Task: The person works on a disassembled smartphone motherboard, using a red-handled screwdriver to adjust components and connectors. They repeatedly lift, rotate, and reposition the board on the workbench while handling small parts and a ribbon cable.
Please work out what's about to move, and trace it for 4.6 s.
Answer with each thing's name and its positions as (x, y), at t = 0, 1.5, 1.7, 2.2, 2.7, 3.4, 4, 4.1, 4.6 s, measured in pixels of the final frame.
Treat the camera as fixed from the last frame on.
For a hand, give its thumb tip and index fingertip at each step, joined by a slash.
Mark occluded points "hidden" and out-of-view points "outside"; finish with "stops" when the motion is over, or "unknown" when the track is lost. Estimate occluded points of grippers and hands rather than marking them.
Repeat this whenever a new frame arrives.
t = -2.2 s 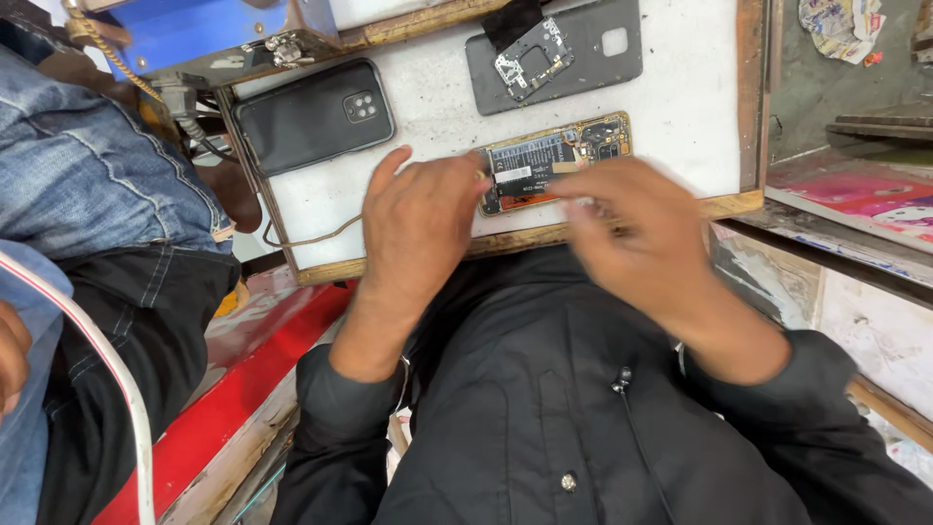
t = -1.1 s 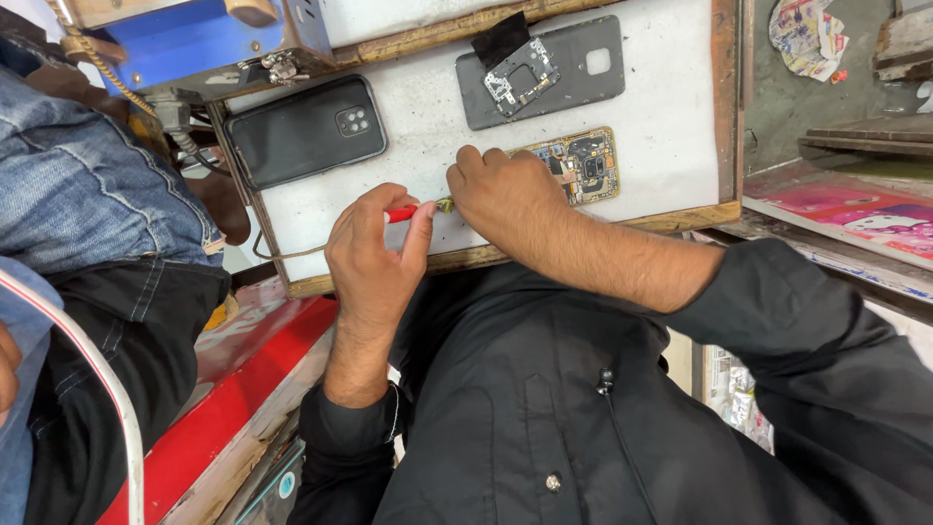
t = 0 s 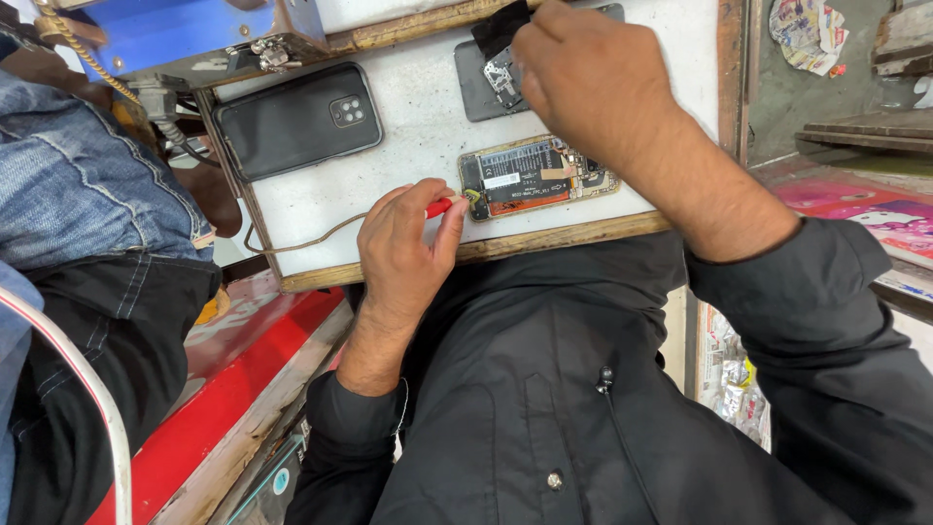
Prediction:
red-handled screwdriver: (445, 204) hidden hidden hidden hidden (429, 214) (407, 218) stops
left hand: (464, 202)/(438, 182) (479, 194)/(473, 169) (488, 203)/(495, 178) (477, 206)/(476, 179) (481, 202)/(482, 178) (455, 208)/(414, 184) (431, 208)/(388, 190) (431, 207)/(388, 189) (435, 208)/(396, 189)
right hand: (530, 75)/(533, 62) (514, 221)/(502, 209) (511, 214)/(508, 197) (496, 209)/(495, 188) (497, 209)/(497, 188) (502, 210)/(494, 191) (497, 213)/(494, 197) (495, 213)/(493, 199) (488, 208)/(489, 196)

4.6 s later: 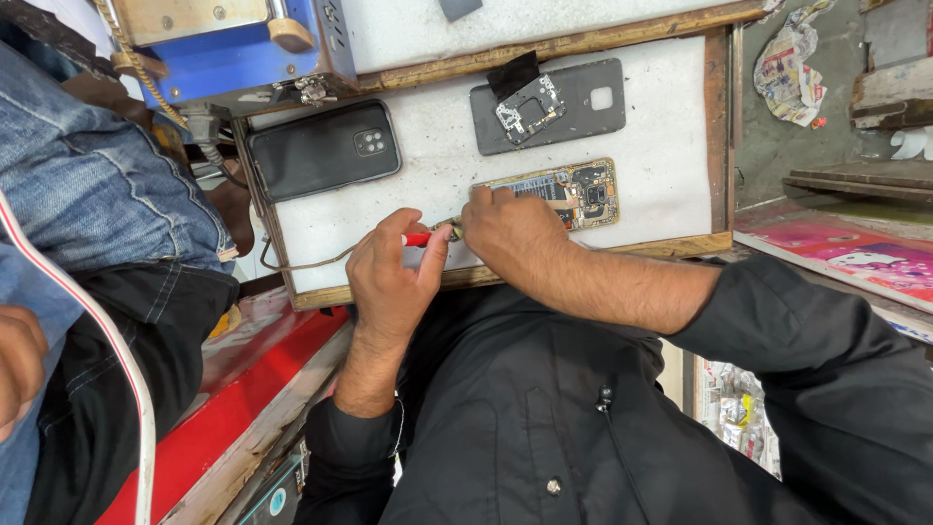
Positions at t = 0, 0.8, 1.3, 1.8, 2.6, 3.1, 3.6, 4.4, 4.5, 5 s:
red-handled screwdriver: (426, 238) (449, 234) hidden hidden hidden (436, 229) (423, 236) (426, 246) (448, 247) (465, 246)
left hand: (447, 230)/(415, 211) (467, 231)/(444, 210) (482, 230)/(478, 212) (484, 230)/(481, 208) (483, 236)/(498, 217) (460, 219)/(429, 207) (442, 228)/(409, 219) (445, 241)/(416, 227) (462, 245)/(438, 229) (480, 244)/(463, 225)
right hand: (494, 232)/(495, 221) (581, 147)/(569, 141) (521, 263)/(510, 250) (501, 239)/(495, 215) (501, 236)/(497, 217) (493, 237)/(488, 216) (499, 243)/(493, 229) (517, 190)/(512, 173) (537, 154)/(541, 139) (577, 198)/(566, 193)

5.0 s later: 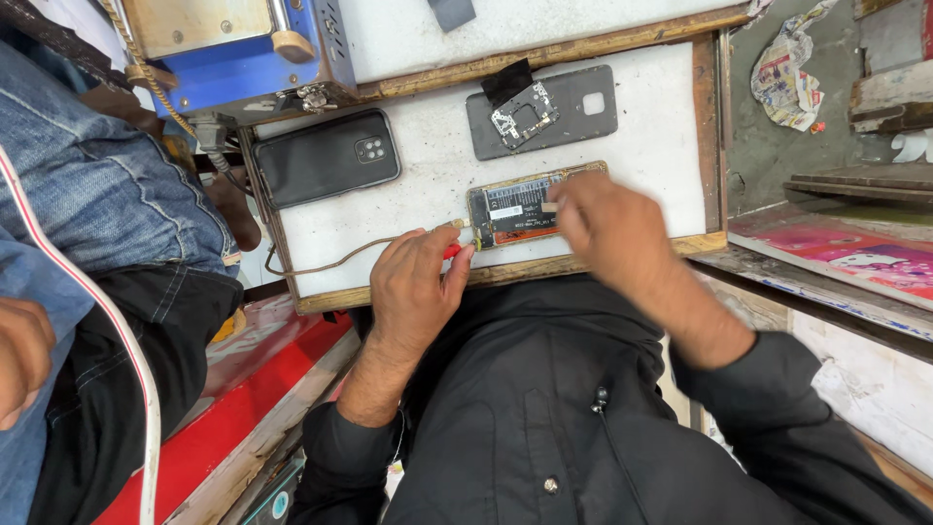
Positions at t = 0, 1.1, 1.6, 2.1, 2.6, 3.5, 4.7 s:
red-handled screwdriver: (456, 249) (477, 243) (474, 248) (471, 246) (438, 253) (447, 254) hidden
left hand: (471, 247)/(453, 228) (486, 247)/(481, 224) (483, 249)/(475, 228) (485, 251)/(470, 230) (459, 251)/(432, 237) (465, 251)/(439, 237) (481, 250)/(500, 231)
right hand: (564, 200)/(554, 196) (519, 274)/(514, 257) (520, 269)/(512, 252) (504, 256)/(497, 234) (493, 262)/(487, 245) (530, 138)/(533, 127) (647, 201)/(630, 193)

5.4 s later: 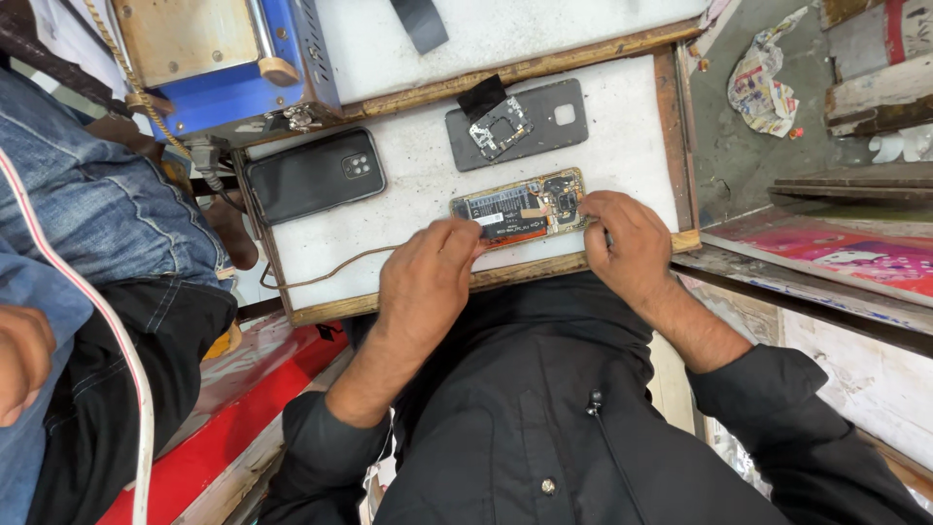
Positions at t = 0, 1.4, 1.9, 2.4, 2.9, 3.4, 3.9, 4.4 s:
red-handled screwdriver: hidden hidden (355, 239) (330, 221) stops
left hand: (472, 253)/(474, 236) (474, 251)/(465, 231) (359, 235)/(322, 191) (396, 220)/(408, 198) (454, 246)/(465, 229) (459, 250)/(467, 239) (451, 247)/(474, 236) (456, 247)/(478, 233)
right hand: (601, 217)/(587, 205) (528, 253)/(518, 240) (476, 259)/(473, 243) (476, 257)/(477, 244) (498, 233)/(502, 227) stops

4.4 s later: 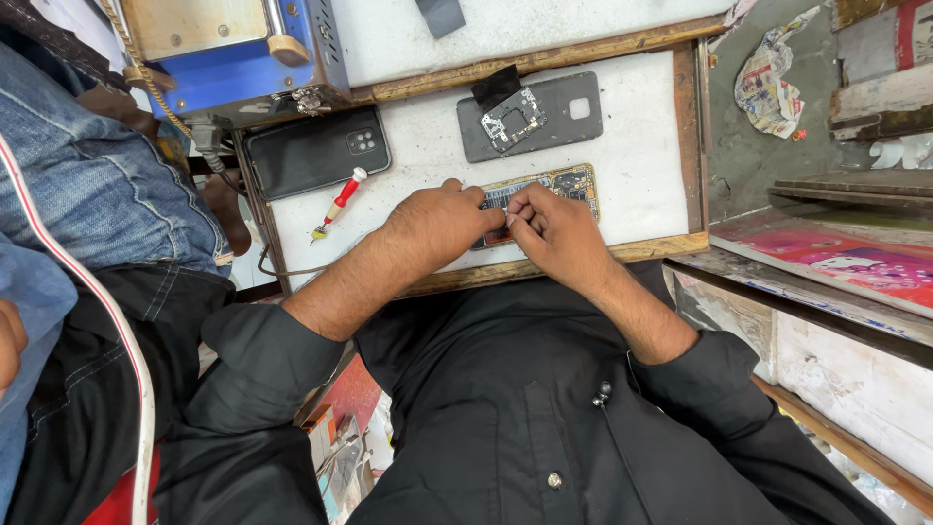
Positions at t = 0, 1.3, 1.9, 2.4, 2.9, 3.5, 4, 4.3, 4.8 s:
red-handled screwdriver: (338, 204) (338, 204) (354, 181) (456, 227) hidden hidden hidden hidden hidden
left hand: (466, 235)/(488, 222) (468, 235)/(491, 222) (355, 187)/(343, 146) (461, 226)/(452, 194) (487, 249)/(497, 227) (486, 241)/(483, 216) (483, 239)/(482, 212) (484, 237)/(474, 210) (387, 204)/(403, 168)

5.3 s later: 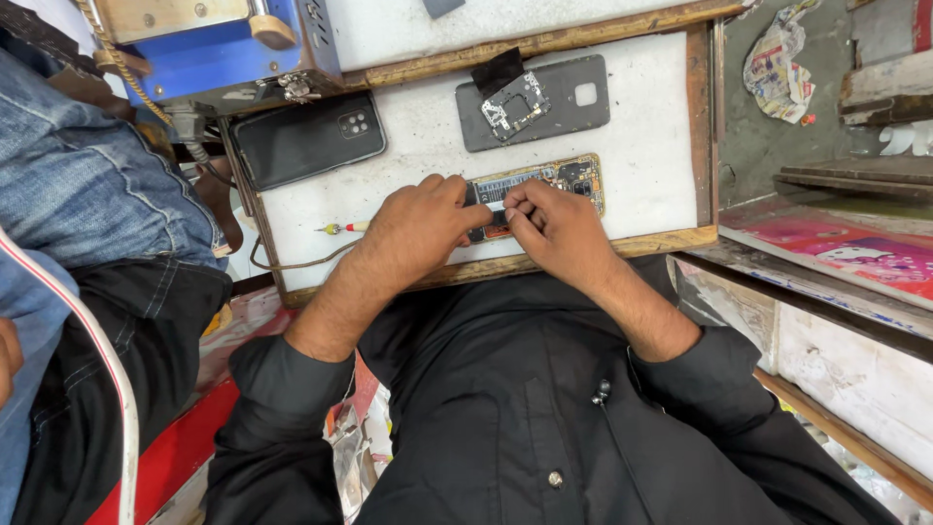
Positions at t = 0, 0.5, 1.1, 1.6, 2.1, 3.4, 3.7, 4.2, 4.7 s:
left hand: (467, 243)/(483, 221) (472, 230)/(489, 215) (470, 235)/(489, 218) (430, 209)/(413, 192) (484, 215)/(448, 178) (454, 238)/(447, 230) (470, 231)/(458, 234) (466, 233)/(455, 237) (483, 248)/(495, 175)
right hand: (512, 213)/(513, 207) (513, 214)/(512, 207) (513, 215)/(512, 208) (511, 220)/(510, 213) (528, 225)/(524, 211) (529, 221)/(513, 191) (530, 222)/(515, 191) (524, 222)/(514, 198) (589, 231)/(578, 215)

